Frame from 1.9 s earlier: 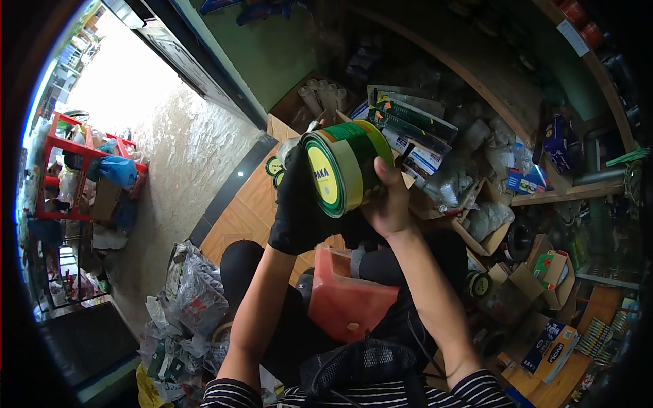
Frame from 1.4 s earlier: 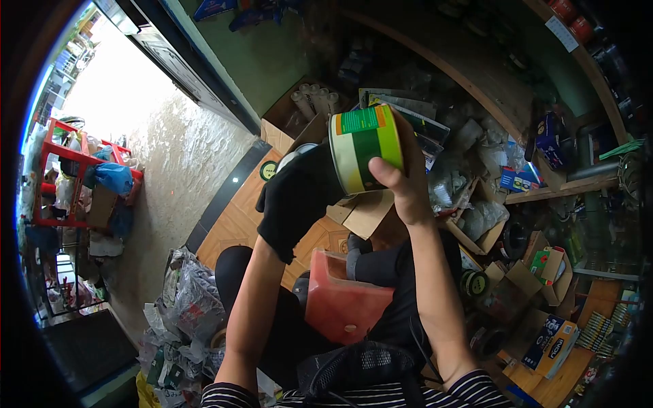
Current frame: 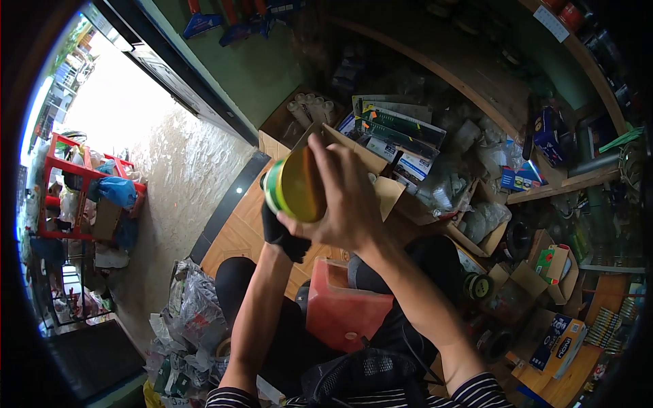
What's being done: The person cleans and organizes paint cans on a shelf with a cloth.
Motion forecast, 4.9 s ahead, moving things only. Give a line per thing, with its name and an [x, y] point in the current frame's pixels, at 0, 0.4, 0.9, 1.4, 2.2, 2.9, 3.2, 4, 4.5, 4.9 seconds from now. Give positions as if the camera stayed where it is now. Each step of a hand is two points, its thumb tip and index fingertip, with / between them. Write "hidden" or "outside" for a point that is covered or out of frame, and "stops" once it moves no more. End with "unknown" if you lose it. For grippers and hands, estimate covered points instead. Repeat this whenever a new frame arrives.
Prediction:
green and yellow paint can: [292, 187] [289, 197] [290, 208] [309, 168] [295, 182] [306, 174] [340, 176] [293, 175] [280, 166] [292, 167]
black cloth: [284, 233] [294, 248] [337, 164] [279, 214] [266, 200] [274, 197] [306, 188] [289, 215] [268, 210] [260, 192]
left hand: [279, 180]/[294, 162] [294, 184]/[302, 163] [294, 188]/[304, 172] [333, 163]/[341, 153] [298, 167]/[315, 158] [309, 195]/[308, 166] [323, 193]/[324, 178] [251, 180]/[287, 159] [234, 175]/[272, 146] [262, 172]/[292, 155]
right hand: [286, 213]/[319, 135] [281, 224]/[305, 143] [280, 245]/[298, 157] [303, 202]/[318, 155] [289, 212]/[311, 155] [287, 214]/[319, 138] [298, 192]/[340, 134] [310, 203]/[304, 185] [344, 163]/[331, 154] [329, 182]/[334, 160]

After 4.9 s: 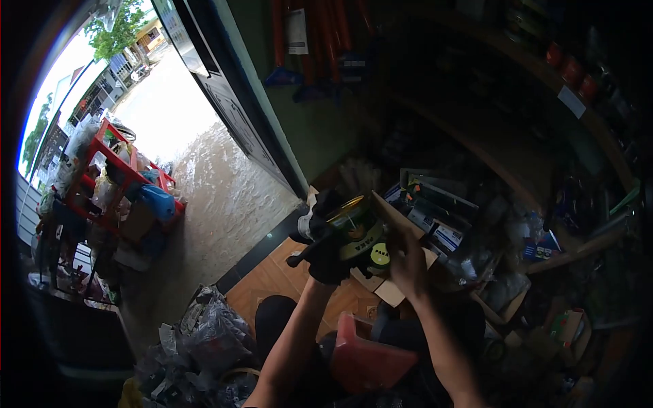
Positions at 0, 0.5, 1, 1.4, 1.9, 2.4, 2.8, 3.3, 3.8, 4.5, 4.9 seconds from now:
green and yellow paint can: [354, 228] [378, 240] [378, 240] [372, 247] [388, 238] [380, 267] [360, 253] [371, 257] [383, 262] [384, 233] [360, 232]
black cloth: [322, 245] [346, 256] [346, 257] [366, 242] [401, 238] [379, 274] [358, 256] [368, 261] [389, 271] [405, 243] [377, 234]
left hand: [329, 228]/[353, 218] [368, 253]/[361, 238] [383, 252]/[374, 218] [348, 231]/[354, 229] [374, 260]/[366, 214] [361, 239]/[379, 234] [330, 220]/[370, 219] [333, 226]/[376, 225] [353, 272]/[376, 220] [382, 258]/[369, 212] [383, 259]/[353, 211]
right hand: [383, 245]/[388, 227] [362, 272]/[396, 212] [376, 257]/[386, 216] [393, 236]/[395, 217] [429, 234]/[402, 220] [385, 251]/[380, 232] [363, 256]/[369, 221] [371, 256]/[378, 220] [424, 228]/[385, 219] [439, 232]/[416, 208] [395, 237]/[398, 208]

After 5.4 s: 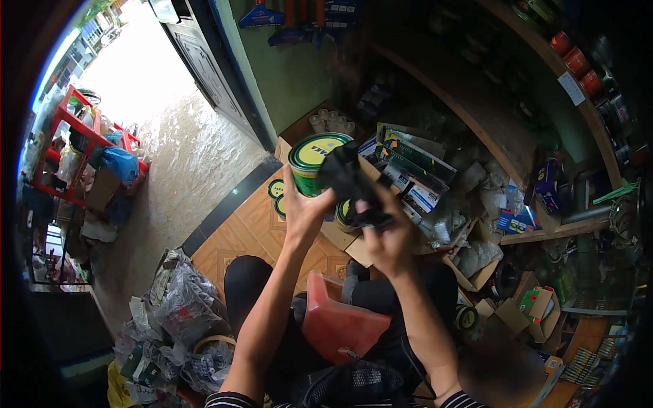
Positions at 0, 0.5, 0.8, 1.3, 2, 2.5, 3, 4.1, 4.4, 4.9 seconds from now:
green and yellow paint can: [319, 165] [315, 195] [321, 191] [340, 215] [328, 198] [324, 203] [330, 199] [346, 220] [340, 212] [358, 217]
black cloth: [352, 184] [346, 187] [356, 198] [372, 213] [352, 215] [333, 208] [376, 202] [387, 212] [392, 208] [393, 194]
left hand: [340, 184]/[313, 156] [280, 181]/[316, 167] [284, 172]/[328, 166] [331, 193]/[350, 171] [310, 176]/[332, 151] [333, 200]/[341, 167] [326, 186]/[330, 156] [334, 191]/[361, 177] [310, 187]/[347, 164] [330, 190]/[363, 186]
right hand: [360, 206]/[365, 175] [350, 208]/[344, 179] [353, 212]/[351, 190] [359, 198]/[367, 185] [350, 214]/[352, 179] [331, 234]/[353, 168] [373, 194]/[379, 163] [364, 208]/[369, 200] [374, 196]/[380, 193] [383, 177]/[385, 177]

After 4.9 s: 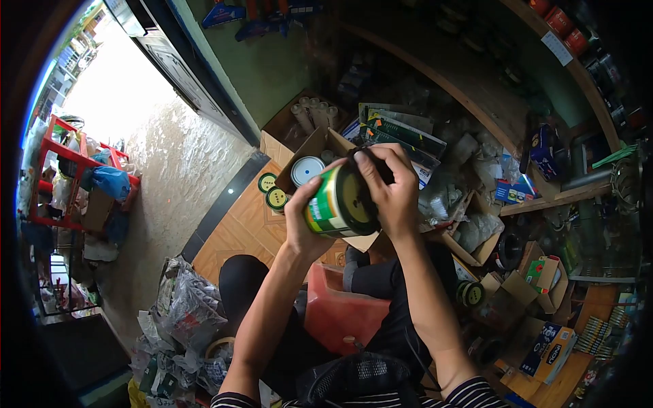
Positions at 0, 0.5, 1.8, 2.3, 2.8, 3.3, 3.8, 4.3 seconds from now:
green and yellow paint can: [340, 202] [310, 174] [317, 183] [309, 185] [298, 180] [267, 170] [290, 240] [289, 222]
black cloth: [372, 173] [349, 170] [371, 179] [307, 213] [301, 226] [310, 193] [360, 159] [314, 176]
left hand: [307, 177]/[342, 169] [257, 169]/[293, 151] [278, 171]/[318, 158] [288, 171]/[318, 162] [273, 170]/[297, 157] [260, 166]/[250, 154] [287, 228]/[272, 238] [297, 213]/[277, 220]
right hand: [359, 157]/[362, 157] [313, 208]/[328, 158] [417, 162]/[368, 130] [307, 190]/[305, 152] [310, 198]/[291, 159] [331, 169]/[312, 152] [384, 137]/[370, 118] [324, 156]/[334, 119]

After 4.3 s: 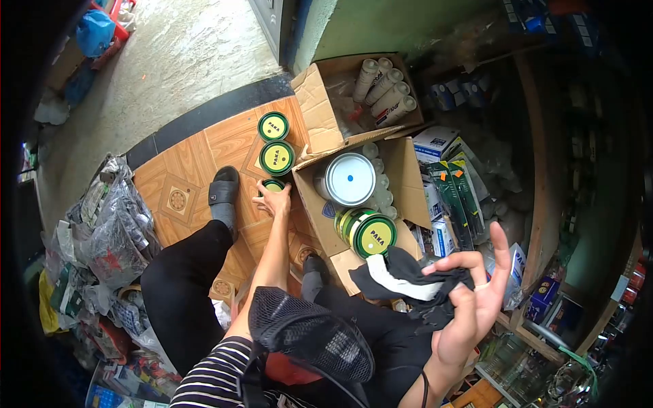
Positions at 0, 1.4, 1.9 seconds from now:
black cloth: [413, 286] [349, 307] outside
left hand: [289, 185]/[259, 179] [316, 338]/[316, 305] outside
right hand: [457, 289]/[494, 224] [347, 323]/[360, 272] outside/[376, 385]

